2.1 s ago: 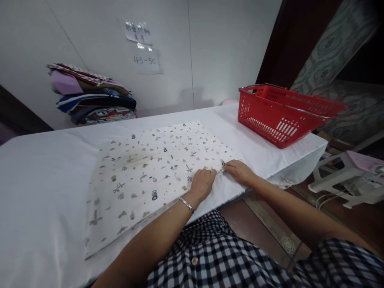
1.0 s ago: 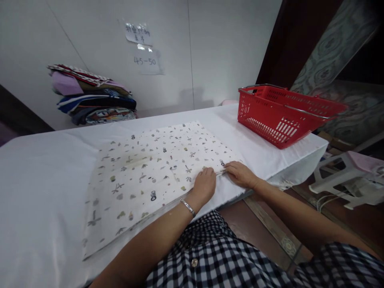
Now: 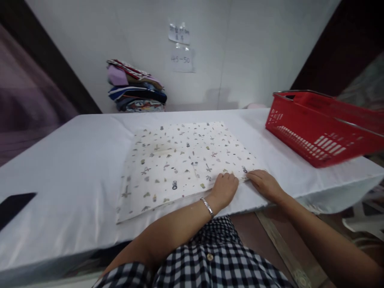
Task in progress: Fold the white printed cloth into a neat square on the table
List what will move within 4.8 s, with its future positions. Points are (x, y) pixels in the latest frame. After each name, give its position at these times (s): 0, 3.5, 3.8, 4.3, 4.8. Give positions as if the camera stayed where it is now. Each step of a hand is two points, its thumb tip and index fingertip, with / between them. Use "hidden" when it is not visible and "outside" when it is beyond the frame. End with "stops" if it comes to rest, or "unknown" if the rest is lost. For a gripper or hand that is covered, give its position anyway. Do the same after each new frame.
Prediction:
white printed cloth: (182, 162) (186, 152) (186, 151) (182, 154) (186, 153)
left hand: (234, 185)/(235, 184) (129, 165)/(124, 166) (129, 179)/(121, 172) (123, 182)/(115, 174) (124, 180)/(115, 176)
right hand: (252, 180)/(245, 177) (240, 146)/(242, 146) (245, 152)/(245, 154) (247, 159)/(249, 157) (209, 159)/(206, 152)

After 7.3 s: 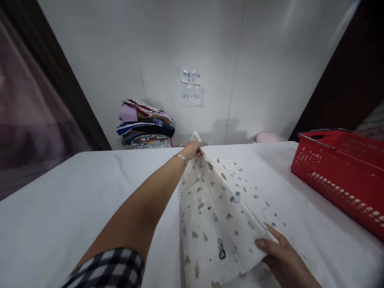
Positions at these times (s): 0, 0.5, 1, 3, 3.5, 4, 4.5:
white printed cloth: (221, 218) (238, 216) (236, 215) (163, 247) (179, 238) (182, 234) (192, 208)
left hand: (204, 146)/(202, 146) (242, 163)/(238, 163) (224, 166)/(224, 166) (99, 236)/(87, 229) (126, 202)/(120, 192) unknown

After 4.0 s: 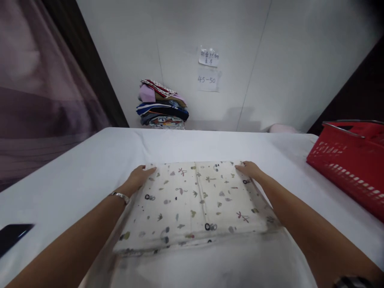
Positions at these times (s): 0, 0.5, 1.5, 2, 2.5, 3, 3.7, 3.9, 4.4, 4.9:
white printed cloth: (196, 201) (205, 181) (206, 185) (206, 184) (204, 184) (204, 183) (204, 183) (204, 183) (206, 186) (205, 187)
right hand: (236, 167)/(241, 166) (239, 154)/(244, 153) (217, 208)/(210, 201) (219, 206)/(209, 201) (217, 215)/(210, 209) (220, 213)/(212, 206) (220, 206)/(215, 201) (219, 206)/(214, 202) (220, 210)/(214, 205) (199, 215)/(192, 208)

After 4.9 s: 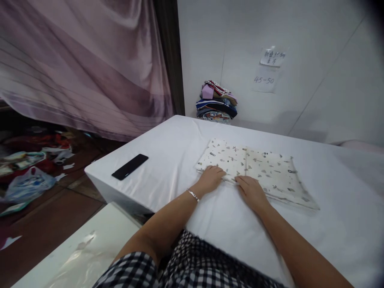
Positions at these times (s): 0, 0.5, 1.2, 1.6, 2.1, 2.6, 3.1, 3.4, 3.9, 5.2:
left hand: (221, 179)/(226, 176) (199, 169)/(195, 162) (200, 169)/(198, 168) (200, 170)/(199, 170) (197, 170)/(198, 170) (199, 164)/(198, 163) (200, 170)/(198, 172) (200, 166)/(197, 167) (201, 164)/(198, 163) (204, 165)/(201, 165)
right hand: (239, 185)/(233, 179) (239, 186)/(235, 180) (205, 164)/(203, 164) (208, 165)/(203, 161) (206, 170)/(202, 170) (204, 169)/(204, 170) (207, 165)/(206, 162) (207, 164)/(206, 161) (207, 164)/(205, 162) (205, 163)/(203, 167)

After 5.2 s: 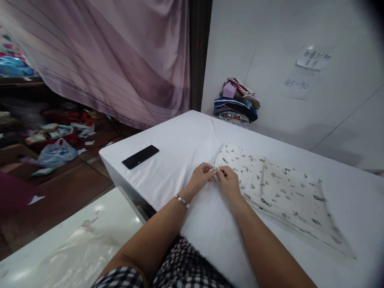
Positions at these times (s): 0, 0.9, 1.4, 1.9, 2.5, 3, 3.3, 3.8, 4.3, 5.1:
left hand: (217, 171)/(213, 170) (215, 170)/(211, 171) (206, 171)/(206, 170) (207, 172)/(207, 170) (226, 185)/(230, 185) (227, 184)/(228, 185) (232, 191)/(236, 187) (240, 191)/(241, 190) (257, 205)/(255, 206) (255, 205)/(261, 208)
right hand: (219, 170)/(216, 173) (215, 173)/(212, 173) (247, 201)/(242, 192) (360, 270)/(353, 256) (277, 214)/(270, 207) (275, 208)/(269, 204) (275, 212)/(268, 205) (276, 211)/(269, 204) stops

